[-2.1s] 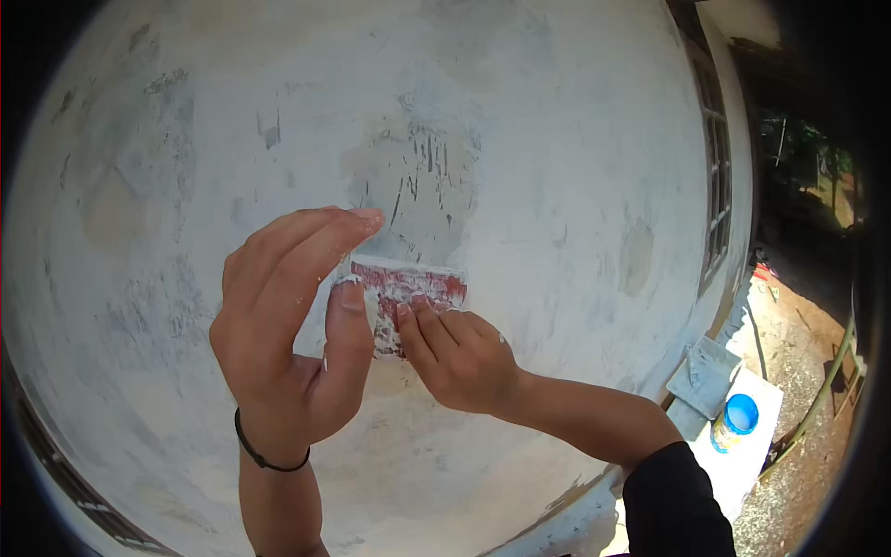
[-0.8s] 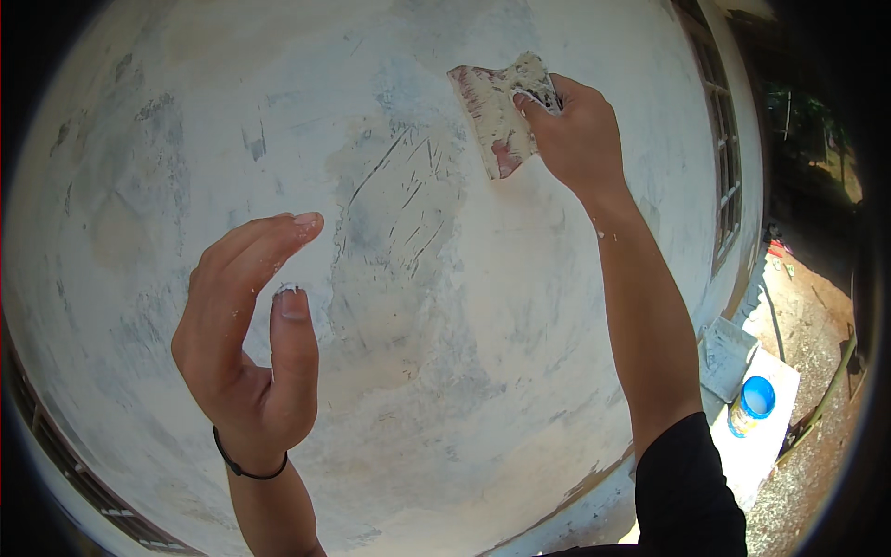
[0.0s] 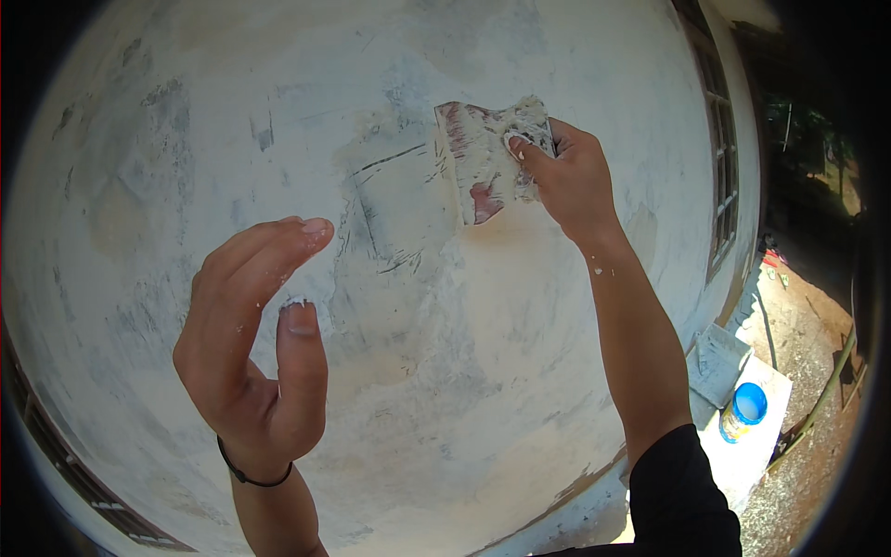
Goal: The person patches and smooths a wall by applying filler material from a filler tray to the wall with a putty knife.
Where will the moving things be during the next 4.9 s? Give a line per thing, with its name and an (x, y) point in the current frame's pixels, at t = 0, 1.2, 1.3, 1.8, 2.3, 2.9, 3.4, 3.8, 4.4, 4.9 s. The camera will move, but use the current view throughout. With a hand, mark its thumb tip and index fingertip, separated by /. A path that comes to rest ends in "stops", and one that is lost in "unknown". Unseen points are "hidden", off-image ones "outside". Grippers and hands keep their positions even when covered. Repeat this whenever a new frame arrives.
red putty knife coated in filler: (487, 156) (417, 305) (419, 290) (407, 412) (427, 127) (433, 134) (386, 412) (405, 206) (405, 471) (650, 426)
left hand: (289, 312)/(308, 239) (290, 335)/(305, 266) (297, 336)/(311, 264) (307, 328)/(324, 261) (294, 338)/(312, 276) (349, 225)/(380, 163) (353, 215)/(376, 163) (302, 222)/(324, 165) (318, 308)/(339, 226) (674, 406)/(661, 390)
right hand: (514, 141)/(512, 143) (443, 320)/(443, 323) (453, 310)/(448, 306) (432, 417)/(432, 413) (464, 144)/(461, 143) (449, 123)/(465, 117) (399, 437)/(408, 435) (436, 227)/(442, 219) (423, 489)/(421, 483) (660, 439)/(667, 435)

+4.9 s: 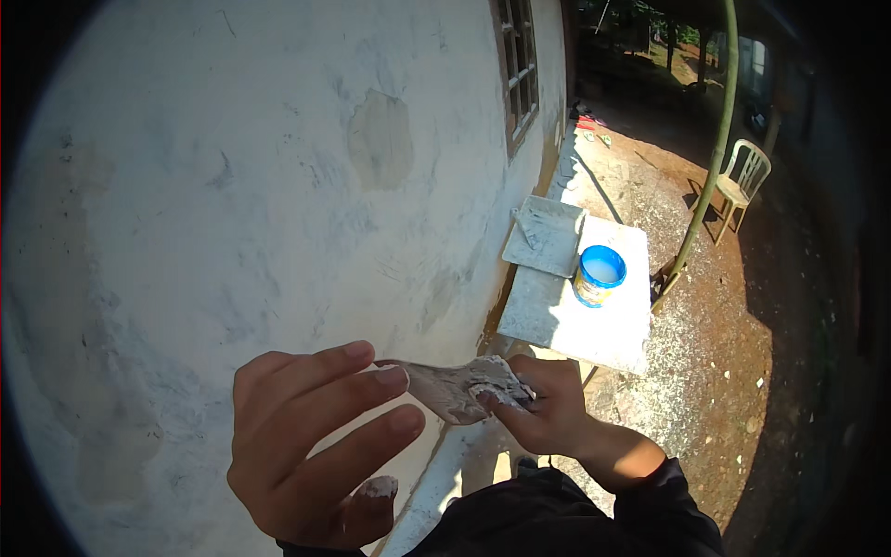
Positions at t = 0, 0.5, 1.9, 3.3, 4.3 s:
red putty knife coated in filler: (457, 389) (614, 294) (558, 242) (553, 264) (539, 255)
left hand: (408, 478)/(393, 420) (582, 256)/(595, 244) (525, 277)/(531, 272) (513, 282)/(518, 274) (512, 281)/(517, 275)
right hand: (479, 401)/(489, 390) (630, 297)/(629, 287) (561, 236)/(562, 233) (553, 256)/(554, 259) (539, 251)/(539, 250)

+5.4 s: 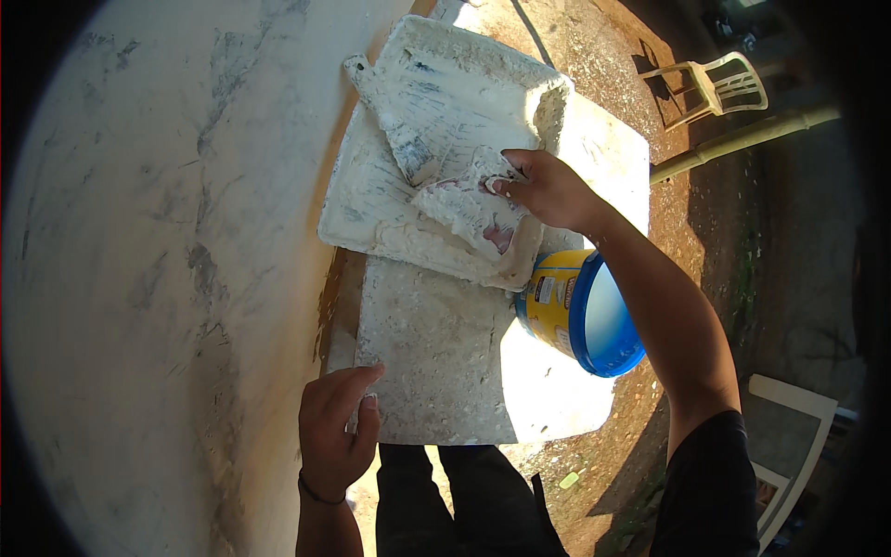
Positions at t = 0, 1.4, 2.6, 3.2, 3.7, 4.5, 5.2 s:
red putty knife coated in filler: (476, 205) (464, 216) (464, 211) (479, 206) (592, 376) outside hidden
right hand: (492, 188)/(489, 181) (476, 210)/(483, 200) (478, 198)/(477, 193) (502, 180)/(494, 185) (674, 347)/(632, 319) outside unknown

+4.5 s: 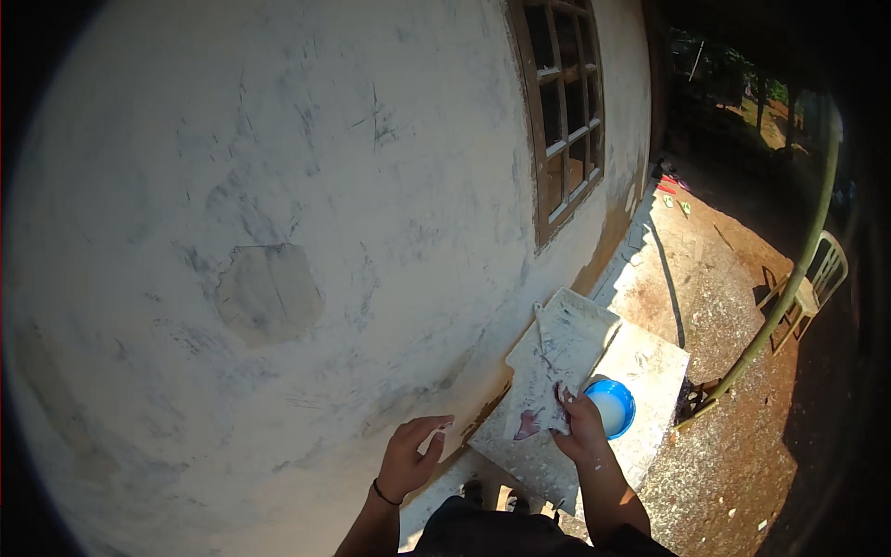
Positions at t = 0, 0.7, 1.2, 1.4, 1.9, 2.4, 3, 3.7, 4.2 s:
red putty knife coated in filler: (539, 405) (398, 409) (188, 434) (164, 441) (180, 469) (182, 484) (161, 475) (149, 456) (149, 484)
left hand: (441, 434)/(449, 419) (302, 501)/(302, 488) (196, 526)/(187, 512) (181, 530)/(170, 516) (186, 544)/(164, 524) (156, 544)/(145, 529) (144, 535)/(147, 518) (152, 535)/(149, 519) (153, 534)/(151, 519)
right hand: (561, 391)/(549, 376) (417, 395)/(402, 385) (190, 419)/(183, 408) (165, 428)/(159, 417) (182, 465)/(180, 451) (185, 491)/(187, 479) (165, 484)/(167, 477) (157, 478)/(148, 463) (162, 501)/(147, 487)

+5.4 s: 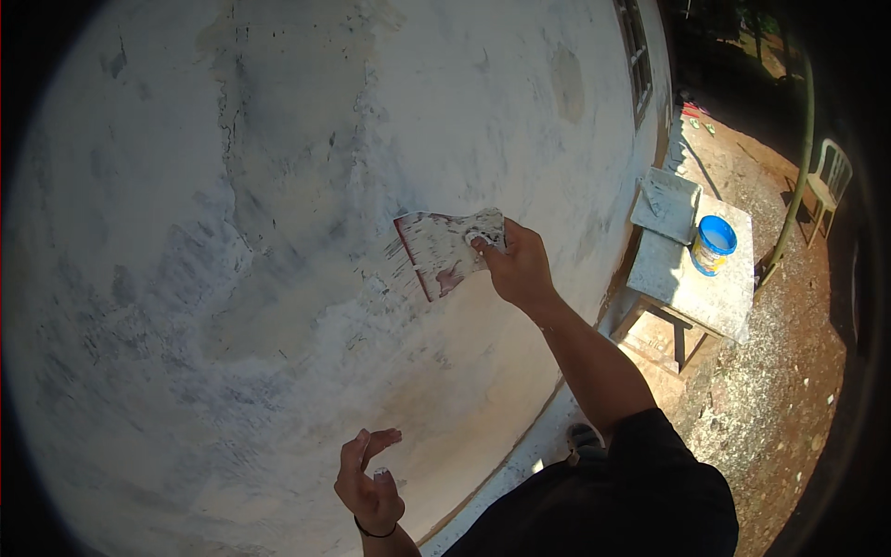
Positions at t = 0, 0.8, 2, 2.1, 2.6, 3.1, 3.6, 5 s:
red putty knife coated in filler: (445, 249) (368, 348) (390, 324) (397, 321) (469, 252) (376, 315) (411, 288) (455, 250)
left hand: (382, 468)/(359, 426) (361, 474)/(345, 439) (324, 433)/(322, 393) (326, 432)/(324, 392) (354, 407)/(356, 368) (323, 448)/(320, 409) (346, 426)/(349, 386) (345, 421)/(349, 378)
right hand: (471, 244)/(466, 232) (387, 391)/(382, 367) (412, 353)/(407, 335) (422, 347)/(416, 330) (484, 255)/(482, 245) (374, 360)/(373, 339) (435, 285)/(448, 279) (479, 242)/(484, 235)

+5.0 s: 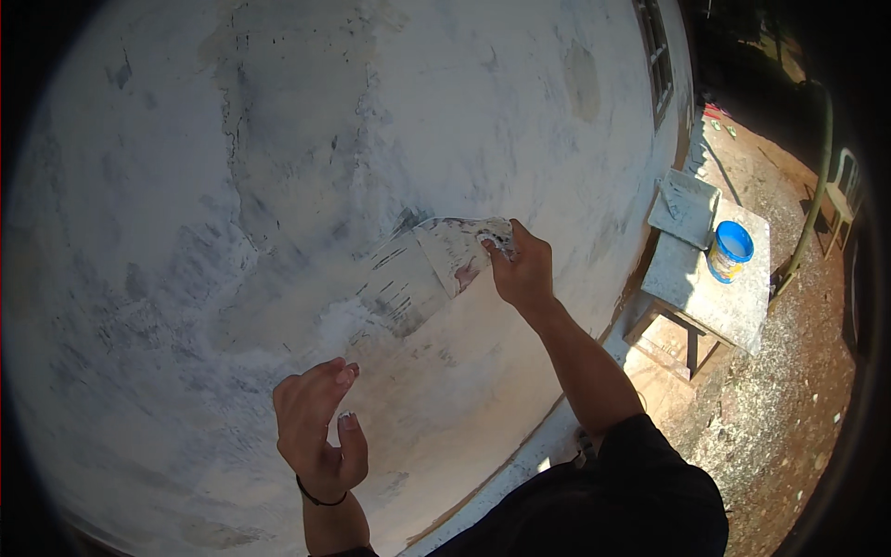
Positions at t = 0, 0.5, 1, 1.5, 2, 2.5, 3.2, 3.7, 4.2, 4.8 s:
red putty knife coated in filler: (462, 249) (427, 274) (379, 369) (379, 314) (409, 326) (494, 228) (374, 359) (433, 272) (436, 271) (417, 359)
left hand: (343, 415)/(346, 375) (313, 432)/(310, 391) (304, 438)/(301, 399) (302, 440)/(297, 399) (315, 433)/(313, 391) (342, 405)/(350, 357) (313, 445)/(313, 401) (336, 415)/(343, 365) (326, 426)/(329, 384) (309, 399)/(327, 347)
right hand: (486, 242)/(492, 235) (431, 322)/(428, 309) (399, 393)/(395, 374) (374, 358)/(375, 340) (426, 346)/(435, 332) (510, 231)/(510, 224) (391, 383)/(392, 372) (459, 271)/(464, 264) (440, 311)/(440, 298) (431, 380)/(437, 370)

